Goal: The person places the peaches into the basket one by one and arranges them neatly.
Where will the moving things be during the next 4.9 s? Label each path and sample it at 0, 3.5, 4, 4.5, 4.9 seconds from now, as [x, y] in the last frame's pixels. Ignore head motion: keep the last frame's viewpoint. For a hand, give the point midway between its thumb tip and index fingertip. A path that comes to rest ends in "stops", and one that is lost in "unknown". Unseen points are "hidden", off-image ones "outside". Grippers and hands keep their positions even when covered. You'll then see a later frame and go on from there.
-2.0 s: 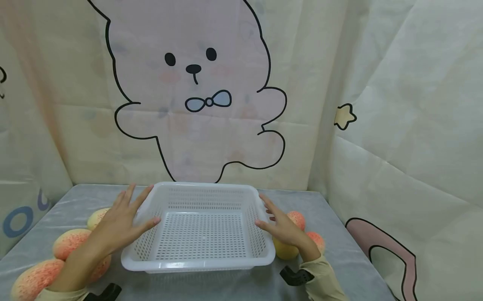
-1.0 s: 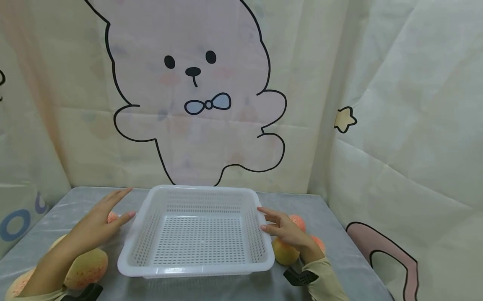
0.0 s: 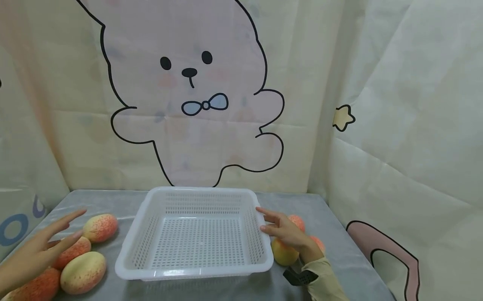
red and yellow speckled peach: [35, 286] hidden [87, 233] [126, 215] [140, 208]

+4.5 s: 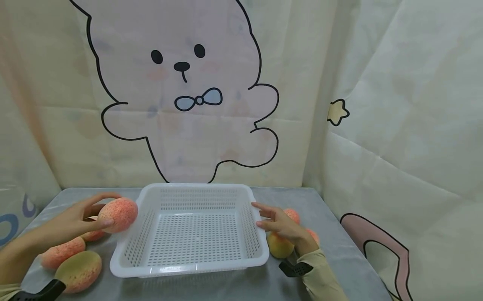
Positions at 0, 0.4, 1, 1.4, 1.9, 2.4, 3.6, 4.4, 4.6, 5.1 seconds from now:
red and yellow speckled peach: [118, 215] [133, 207] [153, 201] [168, 201] [173, 206] [173, 211] [163, 215] stops
left hand: [120, 208] [135, 201] [156, 194] [173, 196] [180, 203] [180, 206] [171, 197] [130, 189] [119, 192] [99, 197]

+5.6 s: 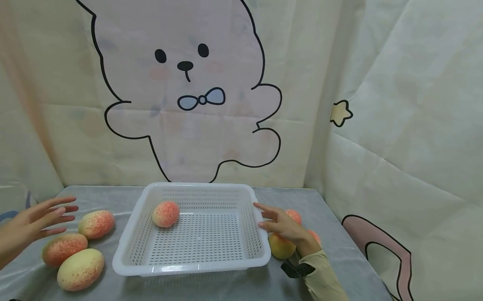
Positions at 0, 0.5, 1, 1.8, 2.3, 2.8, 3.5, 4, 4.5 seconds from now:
mostly red speckled peach: [65, 249] [65, 249] [65, 249] [64, 248] [61, 249] [46, 244] [67, 217] [102, 211] [121, 204]
left hand: [76, 204] [62, 220] [63, 238] [68, 243] [66, 243] [51, 235] [72, 212] [108, 201] [126, 193]

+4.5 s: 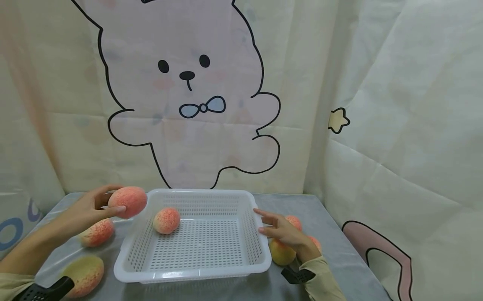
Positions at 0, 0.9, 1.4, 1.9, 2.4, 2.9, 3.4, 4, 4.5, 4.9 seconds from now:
mostly red speckled peach: [128, 202] [171, 194] [188, 204] [194, 206] [195, 210] [193, 219] stops
left hand: [128, 198] [174, 192] [192, 201] [200, 206] [201, 212] [198, 219] [197, 218] [192, 211] [188, 204] [181, 198]

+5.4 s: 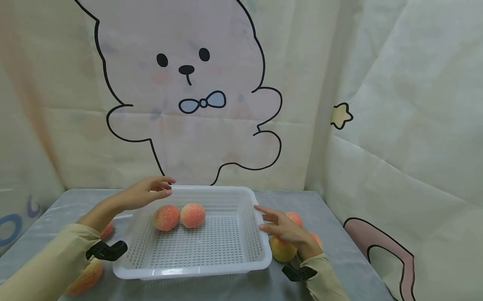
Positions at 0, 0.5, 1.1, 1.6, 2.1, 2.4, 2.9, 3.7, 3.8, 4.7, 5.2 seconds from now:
pale yellow peach with red tip: [103, 230] [103, 230] [103, 230] [103, 230] [103, 230] [103, 230] [93, 226] [91, 211] [91, 210] [99, 193] [103, 184]
left hand: [176, 190] [170, 189] [157, 185] [110, 198] [97, 215] [97, 217] [101, 223] [94, 209] [95, 207] [101, 190] [107, 182]

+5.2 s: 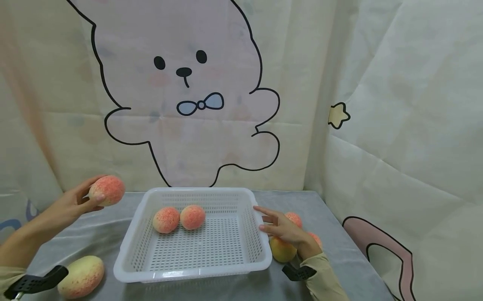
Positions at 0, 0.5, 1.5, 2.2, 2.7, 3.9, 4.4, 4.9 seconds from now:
pale yellow peach with red tip: [106, 191] [123, 188] [160, 185] [186, 189] [198, 197] [217, 204] [217, 214] [217, 216]
left hand: [108, 186] [125, 184] [164, 182] [190, 187] [203, 195] [222, 202] [223, 212] [223, 214]

